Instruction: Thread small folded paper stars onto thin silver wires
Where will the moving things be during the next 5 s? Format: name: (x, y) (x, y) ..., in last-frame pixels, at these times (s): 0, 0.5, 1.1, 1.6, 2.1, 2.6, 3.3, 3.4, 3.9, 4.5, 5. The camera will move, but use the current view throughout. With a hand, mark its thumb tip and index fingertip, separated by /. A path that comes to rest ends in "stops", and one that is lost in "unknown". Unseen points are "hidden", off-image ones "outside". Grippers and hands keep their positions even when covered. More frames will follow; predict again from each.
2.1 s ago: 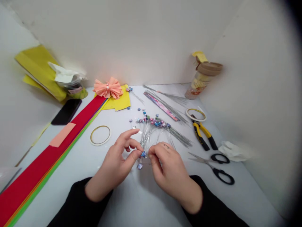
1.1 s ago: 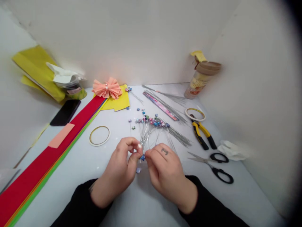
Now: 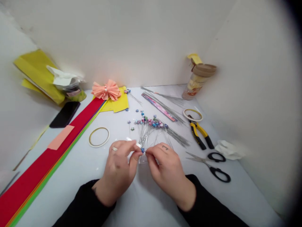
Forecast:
silver wire sprig with blue and pink paper stars: (143, 151) (141, 152) (142, 152) (157, 139) (152, 141) (154, 145) (156, 143) (155, 143) (156, 143) (149, 139) (154, 140)
small white strip of double-sided tape: (139, 145) (128, 129) (131, 130) hidden hidden hidden hidden hidden hidden hidden hidden
left hand: (134, 150)/(136, 143) (136, 149)/(130, 128) (135, 150)/(135, 132) (150, 156)/(138, 136) (151, 156)/(137, 137) (148, 156)/(138, 139) (149, 155)/(137, 138) (149, 155)/(137, 138) (147, 153)/(135, 137) (144, 149)/(130, 134) (144, 155)/(131, 133)
right hand: (151, 153)/(145, 158) (150, 151)/(145, 153) (150, 152)/(145, 156) (160, 139)/(160, 141) (157, 140)/(155, 138) (155, 141)/(157, 148) (164, 142)/(162, 139) (163, 141)/(161, 138) (165, 141)/(164, 139) (160, 141)/(162, 134) (143, 152)/(145, 156)

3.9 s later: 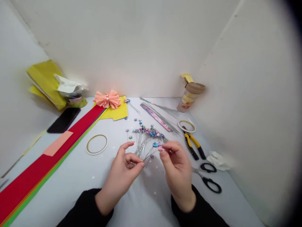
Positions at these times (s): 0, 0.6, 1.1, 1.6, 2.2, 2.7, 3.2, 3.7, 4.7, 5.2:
silver wire sprig with blue and pink paper stars: (153, 151) (147, 147) (152, 148) (140, 108) hidden hidden (132, 104) stops
left hand: (145, 161)/(134, 145) (142, 157)/(129, 142) (143, 163)/(131, 141) (126, 149)/(126, 141) (124, 145)/(129, 145) (123, 145)/(126, 142) (122, 145)/(126, 143) (121, 144)/(125, 141) (121, 144)/(125, 142) (111, 141)/(129, 141)
right hand: (162, 150)/(161, 148) (158, 149)/(159, 143) (141, 160)/(143, 164) (140, 111)/(142, 110) unknown

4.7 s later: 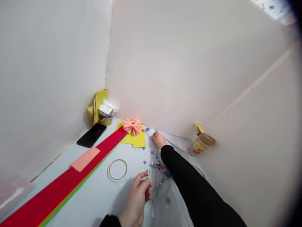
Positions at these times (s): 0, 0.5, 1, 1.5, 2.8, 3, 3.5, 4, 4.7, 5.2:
thin bare silver wire: hidden (160, 158) (179, 206) (178, 201) (184, 201) (184, 201) (182, 199) (179, 201) (178, 195) (186, 192)
small white strip of double-sided tape: hidden hidden (177, 202) (174, 196) hidden hidden hidden hidden hidden hidden
left hand: (151, 176)/(149, 174) (147, 172)/(157, 175) (164, 204)/(175, 196) (156, 177)/(152, 164) outside/(183, 199) outside/(179, 198) (158, 203)/(173, 191) (161, 192)/(151, 169) (145, 175)/(141, 156) (141, 167)/(140, 151)
right hand: (152, 135)/(153, 133) (162, 156)/(160, 157) (181, 208)/(178, 207) (178, 202)/(181, 211) (184, 201)/(184, 203) (184, 201)/(187, 207) (188, 194)/(179, 196) (184, 194)/(176, 194) (183, 190)/(178, 191) (192, 189)/(186, 190)

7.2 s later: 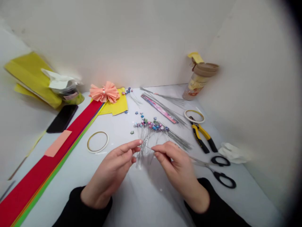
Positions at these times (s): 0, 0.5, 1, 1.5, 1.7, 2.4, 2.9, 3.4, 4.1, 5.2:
thin bare silver wire: (149, 148) (155, 150) (155, 151) (154, 151) (153, 152) stops
pale blue and lilac paper star: (132, 149) (125, 150) stops
left hand: (134, 148)/(140, 142) (140, 162)/(149, 150) (141, 164)/(149, 151) (141, 165)/(148, 153) (143, 163)/(148, 155) (144, 162)/(149, 154) (142, 157)/(148, 153) (142, 156)/(149, 152) (140, 157)/(148, 155) (145, 160)/(151, 156)
right hand: (158, 151)/(152, 150) (165, 151)/(157, 151) (165, 152)/(156, 153) (166, 153)/(156, 153) (165, 153)/(155, 154) (165, 151)/(154, 154) (164, 153)/(153, 155) (166, 153)/(154, 154) (161, 153)/(151, 156) (157, 155)/(154, 158)

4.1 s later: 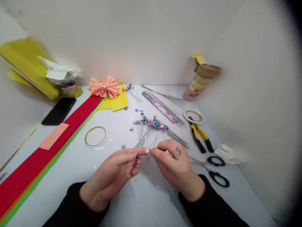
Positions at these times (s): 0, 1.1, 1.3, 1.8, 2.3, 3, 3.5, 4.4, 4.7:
thin bare silver wire: (150, 151) (152, 152) (152, 152) (150, 151) (149, 150) (152, 148) (150, 150) (145, 155) (146, 155)
left hand: (139, 154)/(148, 151) (145, 157)/(151, 153) (145, 159)/(151, 155) (140, 156)/(148, 152) (141, 153)/(149, 151) (143, 155)/(149, 156) (142, 155)/(149, 151) (145, 156)/(137, 142) (143, 157)/(135, 139)
right hand: (160, 150)/(151, 152) (156, 152)/(153, 155) (156, 152)/(155, 157) (156, 151)/(150, 154) (153, 150)/(149, 152) (157, 147)/(155, 149) (155, 152)/(149, 153) (151, 154)/(147, 158) (150, 157)/(147, 160)

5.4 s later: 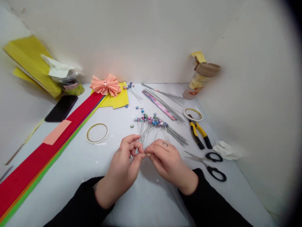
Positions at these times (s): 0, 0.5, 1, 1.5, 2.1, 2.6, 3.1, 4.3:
pale blue and lilac paper star: (124, 143) (124, 143) (124, 143) (124, 143) (124, 143) (130, 145) (137, 147) (141, 152)
left hand: (141, 151)/(138, 138) (139, 148)/(128, 127) (138, 147)/(132, 130) (117, 138)/(108, 118) (119, 150)/(123, 143) (130, 141)/(129, 137) (138, 147)/(137, 143) (143, 152)/(142, 148)
right hand: (150, 152)/(145, 155) (157, 149)/(149, 150) (153, 150)/(146, 150) (152, 149)/(146, 150) (150, 151)/(143, 152) (151, 151)/(145, 150) (150, 151)/(143, 150) (152, 153)/(144, 153)

